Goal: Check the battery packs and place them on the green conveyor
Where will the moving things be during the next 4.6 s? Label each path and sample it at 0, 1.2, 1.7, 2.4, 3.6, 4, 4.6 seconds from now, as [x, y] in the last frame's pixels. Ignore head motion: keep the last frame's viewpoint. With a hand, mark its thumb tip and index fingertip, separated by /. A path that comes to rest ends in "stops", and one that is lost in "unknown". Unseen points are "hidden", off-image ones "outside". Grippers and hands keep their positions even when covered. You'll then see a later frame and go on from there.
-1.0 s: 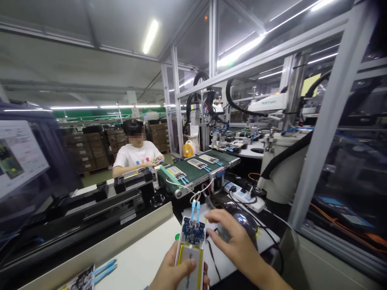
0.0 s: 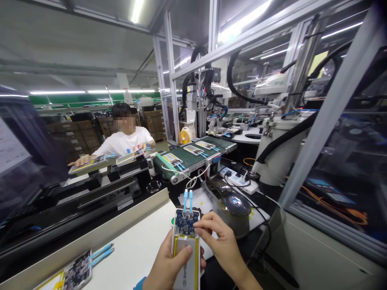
right hand: [197, 229]/[194, 227] [196, 245]/[191, 246] [193, 242]/[189, 246] [191, 240]/[196, 231] [252, 209]/[253, 210] [192, 240]/[191, 243] [189, 237]/[189, 240]

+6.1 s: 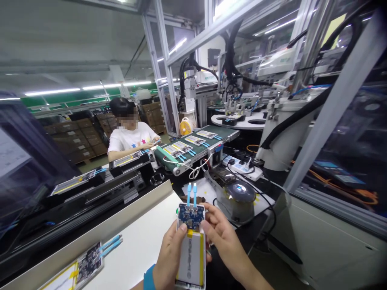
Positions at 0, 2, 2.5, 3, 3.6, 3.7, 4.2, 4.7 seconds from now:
battery pack with blue circuit board: [191, 243] hidden hidden [73, 270] stops
battery pack with black circuit board: [174, 151] [179, 145] [181, 154] [198, 249] [196, 238] [195, 236] [197, 241] [194, 241]
right hand: [202, 219]/[199, 206] [182, 151]/[184, 147] [186, 153]/[188, 151] [226, 239]/[199, 212] [208, 218]/[206, 220] [213, 218]/[212, 223] [207, 226]/[204, 224] [205, 234]/[200, 232]

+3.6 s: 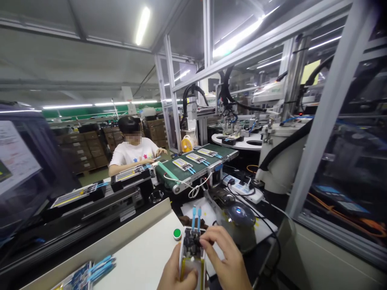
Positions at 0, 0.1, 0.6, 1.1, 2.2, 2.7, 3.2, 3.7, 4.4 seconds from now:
left hand: [201, 266]/[194, 243] [199, 260]/[193, 242] [200, 262]/[194, 246] [199, 259]/[194, 248] [196, 261]/[192, 247] [196, 262]/[190, 245] unknown
right hand: [204, 240]/[203, 243] [210, 241]/[209, 246] [203, 250]/[200, 248] [201, 259]/[197, 257] [199, 259]/[197, 262] [196, 254]/[205, 251] [262, 222]/[261, 221] [258, 220]/[258, 221] [194, 252]/[194, 254]

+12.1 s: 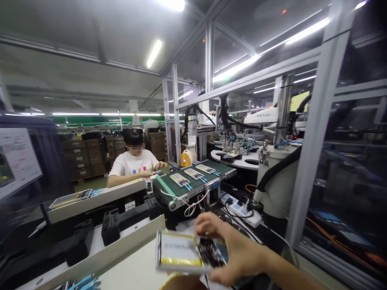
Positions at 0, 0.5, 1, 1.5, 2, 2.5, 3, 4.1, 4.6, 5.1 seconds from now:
battery pack with black circuit board: [190, 252] [199, 283] [195, 287] [197, 285] [198, 288] [197, 288] outside outside outside [194, 287]
right hand: [217, 285]/[197, 226] [223, 263]/[218, 247] [205, 268]/[204, 272] [219, 268]/[215, 257] [225, 263]/[223, 267] [206, 274]/[202, 273] [207, 284]/[204, 286] [202, 280]/[212, 275] [262, 253]/[261, 252] [254, 245]/[253, 247]

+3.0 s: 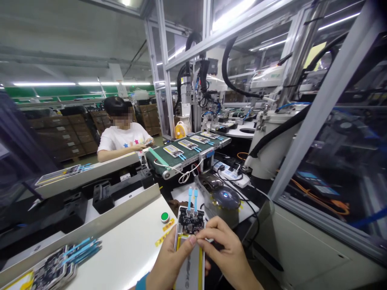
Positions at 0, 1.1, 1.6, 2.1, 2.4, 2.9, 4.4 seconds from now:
left hand: [196, 234]/[193, 230] [197, 246]/[191, 225] unknown
right hand: [200, 238]/[197, 240] [196, 236]/[205, 231] [251, 209]/[249, 207] [244, 202]/[243, 204] [223, 213]/[223, 214] [196, 238]/[195, 241] [192, 236]/[191, 221]

